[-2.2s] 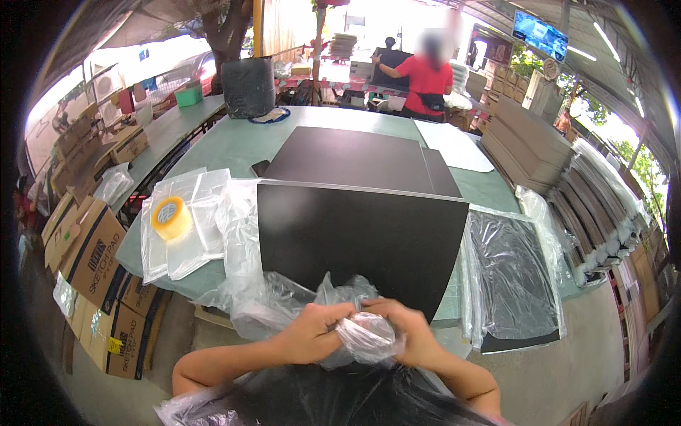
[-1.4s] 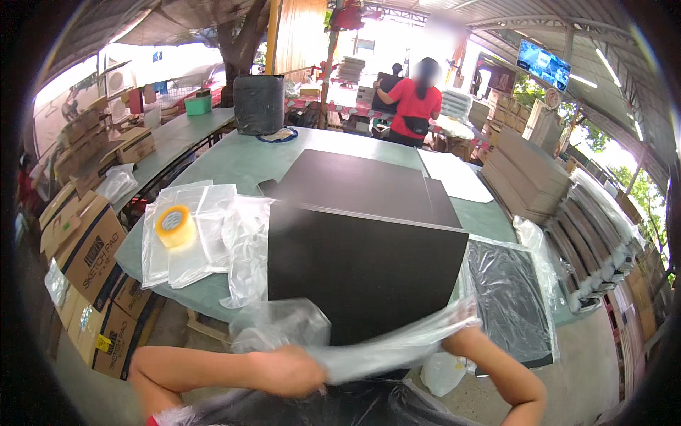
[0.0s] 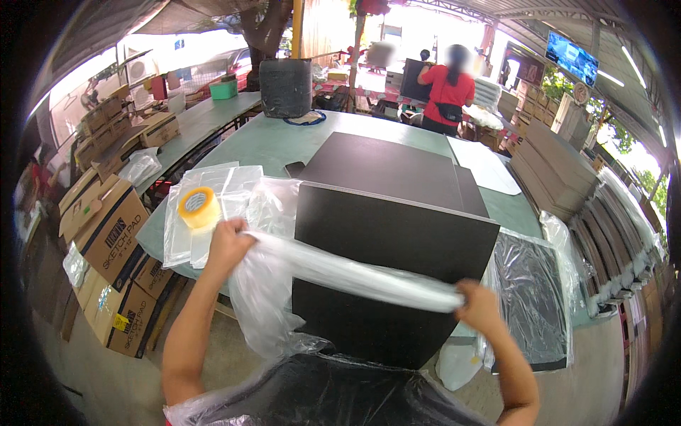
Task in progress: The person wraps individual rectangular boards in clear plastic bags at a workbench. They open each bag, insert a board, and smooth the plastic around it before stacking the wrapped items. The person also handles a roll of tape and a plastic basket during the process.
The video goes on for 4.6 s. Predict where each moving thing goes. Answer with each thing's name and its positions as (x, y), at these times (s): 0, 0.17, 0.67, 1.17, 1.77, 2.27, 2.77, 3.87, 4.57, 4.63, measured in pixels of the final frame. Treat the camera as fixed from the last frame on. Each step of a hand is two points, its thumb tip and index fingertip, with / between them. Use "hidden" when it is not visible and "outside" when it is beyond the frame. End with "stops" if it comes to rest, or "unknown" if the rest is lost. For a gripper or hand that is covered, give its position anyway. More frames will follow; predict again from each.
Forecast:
black and white board: (383, 275) (383, 275) (374, 285) (362, 339) (355, 403) stops
clear plastic bag: (349, 275) (361, 241) (391, 240) (362, 339) (355, 400) stops
clear plastic bag: hidden hidden hidden hidden (286, 339) (286, 339) (357, 324) (360, 317) (397, 305) (392, 308)
left hand: (249, 254)/(250, 245) (249, 209)/(257, 184) (279, 226)/(288, 201) (282, 335)/(281, 336) outside/(337, 419) (391, 353)/(402, 333) (344, 294)/(342, 292) (337, 323)/(330, 325) (375, 311)/(376, 324) (370, 301)/(375, 320)
right hand: (460, 307)/(462, 290) (477, 272)/(471, 253) (524, 267)/(524, 254) (435, 363)/(431, 357) outside (363, 355)/(356, 343) (390, 365)/(385, 347) (400, 310)/(395, 326) (426, 320)/(410, 318) (421, 331)/(401, 335)

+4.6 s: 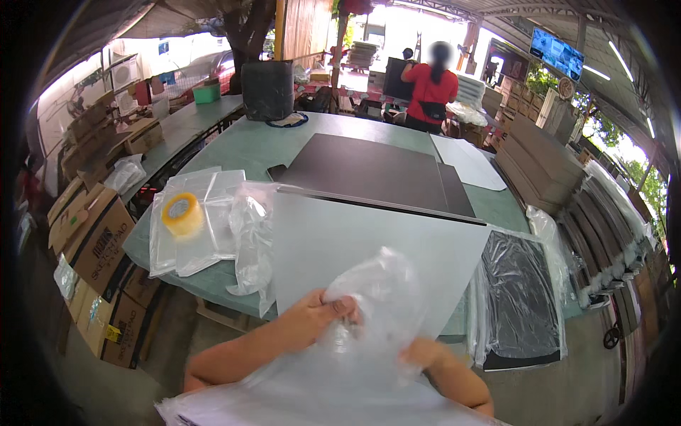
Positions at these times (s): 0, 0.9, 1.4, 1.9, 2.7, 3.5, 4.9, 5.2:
black and white board: (370, 272) (370, 272) (370, 272) (370, 272) (361, 290) (328, 413) (318, 410) (320, 406)
clear plastic bag: (375, 309) (353, 367) (381, 319) (377, 328) (359, 267) (335, 391) (316, 405) (319, 401)
left hand: (353, 302)/(359, 321) (272, 410)/(287, 406) (301, 342)/(308, 330) (282, 381)/(280, 372) (239, 242)/(256, 218) (267, 368)/(269, 361) (267, 269)/(264, 246) (231, 208)/(227, 188)
right hand: (408, 330)/(388, 335) (405, 356)/(403, 344) (459, 316)/(460, 304) (489, 270)/(488, 255) (508, 279)/(499, 257) (452, 372)/(451, 370) (393, 374)/(391, 368) (394, 376)/(392, 370)

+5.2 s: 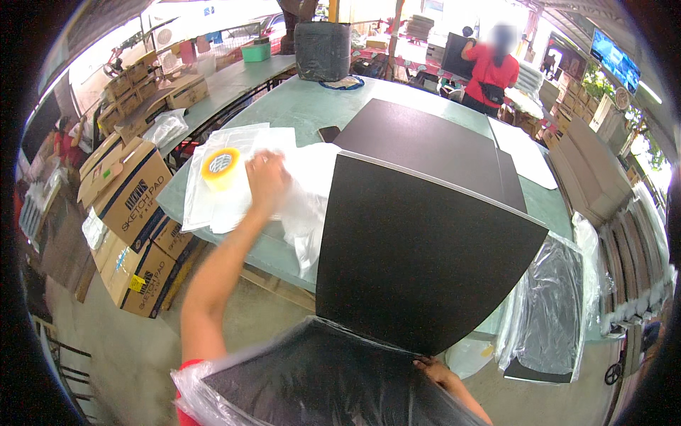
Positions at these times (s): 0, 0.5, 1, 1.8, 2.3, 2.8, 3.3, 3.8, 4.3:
black and white board: (335, 383) (336, 380) (337, 380) (378, 403) stops
clear plastic bag: (335, 378) (336, 375) (337, 375) (377, 401) stops
clear plastic bag: (303, 197) (302, 175) (269, 78) (384, 305) (393, 304) (378, 334) (386, 320) (368, 299) (389, 306)
left hand: (283, 169)/(281, 146) (274, 107)/(277, 115) (193, 61)/(197, 63) (342, 276)/(349, 255) (362, 292)/(356, 282) (367, 326)/(355, 322) (350, 317)/(332, 320) (322, 280)/(312, 266) (389, 327)/(393, 301)
right hand: (415, 366)/(414, 359) (415, 362)/(414, 357) (415, 363)/(416, 358) (449, 313)/(446, 303) (501, 281)/(483, 279) (385, 340)/(409, 282) (424, 319)/(428, 296) (418, 320)/(416, 319) (417, 315)/(409, 319)

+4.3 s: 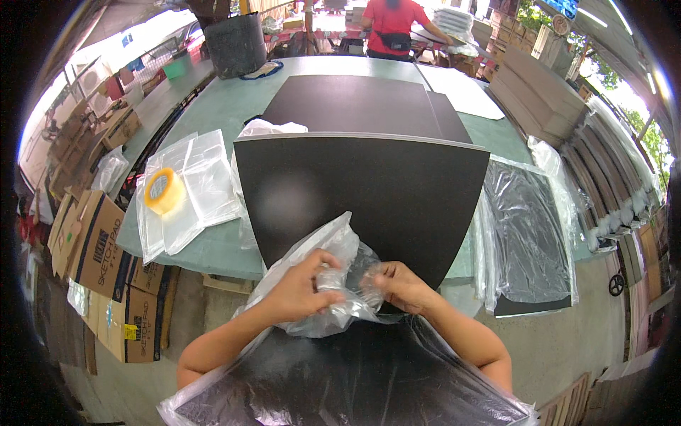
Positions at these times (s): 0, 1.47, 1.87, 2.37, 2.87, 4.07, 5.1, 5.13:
black and white board: (360, 213) (360, 213) (360, 213) (360, 213) (360, 213) (360, 213) (361, 310) (359, 318)
clear plastic bag: (330, 279) (289, 268) (366, 317) (353, 326) (404, 238) (344, 186) (358, 312) (356, 320)
left hand: (343, 300)/(341, 272) (318, 304)/(318, 273) (357, 300)/(363, 297) (349, 359)/(347, 353) (308, 313)/(311, 304) (214, 181)/(215, 146) (269, 308)/(276, 303) (271, 310)/(278, 306)
right hand: (369, 281)/(363, 286) (390, 304)/(393, 296) (421, 282)/(411, 286) (409, 330)/(407, 318) (462, 234)/(468, 197) (490, 200)/(479, 161) (433, 304)/(428, 302) (428, 306)/(425, 305)

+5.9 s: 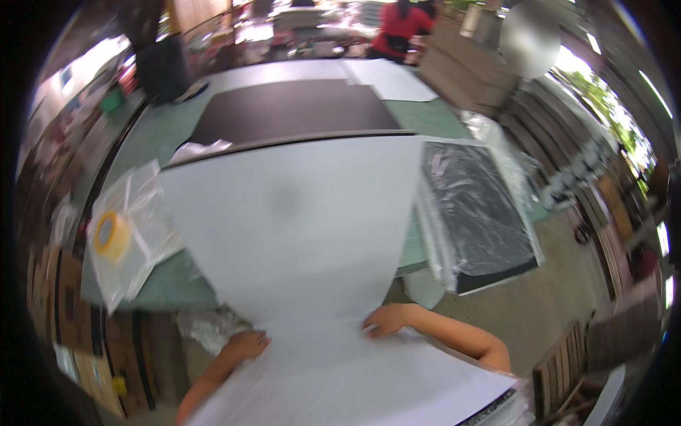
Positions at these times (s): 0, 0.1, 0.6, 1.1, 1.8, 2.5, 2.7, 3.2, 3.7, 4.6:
black and white board: (340, 381) (355, 379) (334, 361) (348, 378) (317, 383) stops
clear plastic bag: (340, 378) (355, 379) (334, 361) (348, 378) (317, 383) stops
clear plastic bag: (211, 328) (211, 328) (211, 328) (211, 328) (290, 271) (296, 279) (280, 293) (287, 283) (259, 280) (261, 309)
left hand: (270, 340)/(264, 335) (267, 341)/(262, 335) (265, 340)/(262, 334) (284, 363)/(287, 359) (248, 255)/(241, 254) (240, 279)/(227, 254) (316, 310)/(312, 286) (184, 276)/(176, 259) (158, 258)/(152, 252) (214, 310)/(222, 294)
right hand: (369, 338)/(364, 328) (355, 359)/(328, 353) outside (361, 370)/(344, 357) (327, 321)/(314, 294) (330, 279)/(336, 281) (303, 288)/(304, 288) (360, 279)/(354, 274) (351, 267)/(353, 281) (349, 364)/(341, 358)

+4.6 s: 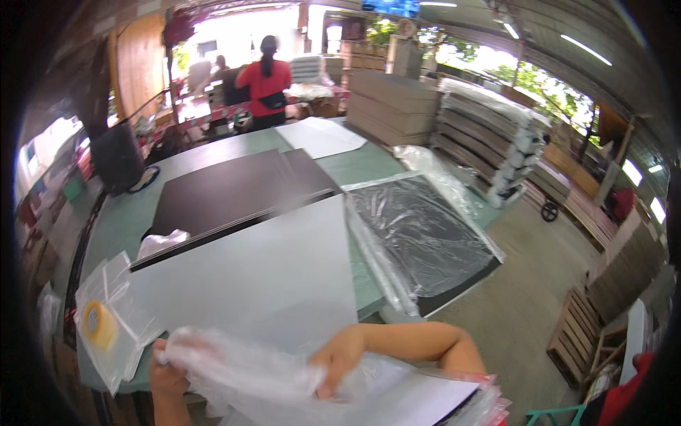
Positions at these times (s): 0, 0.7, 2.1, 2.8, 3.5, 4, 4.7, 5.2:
black and white board: (266, 288) (266, 288) (304, 375) outside (314, 425) stops
clear plastic bag: (245, 371) (272, 333) (303, 375) outside (314, 425) stops
clear plastic bag: hidden hidden (182, 401) (182, 401) (273, 361) (268, 358) (290, 345) (267, 376)
left hand: (200, 371)/(205, 358) (210, 385)/(208, 378) (238, 408)/(236, 405) (291, 417)/(304, 408) (250, 342)/(250, 339) (219, 331)/(219, 329) (222, 378)/(226, 379) (228, 354)/(232, 348)
right hand: (325, 399)/(321, 397) (365, 321)/(353, 311) (361, 356)/(353, 351) (352, 392)/(341, 386) (277, 363)/(262, 332) (286, 333)/(286, 330) (346, 278)/(349, 290) (272, 344)/(283, 349)

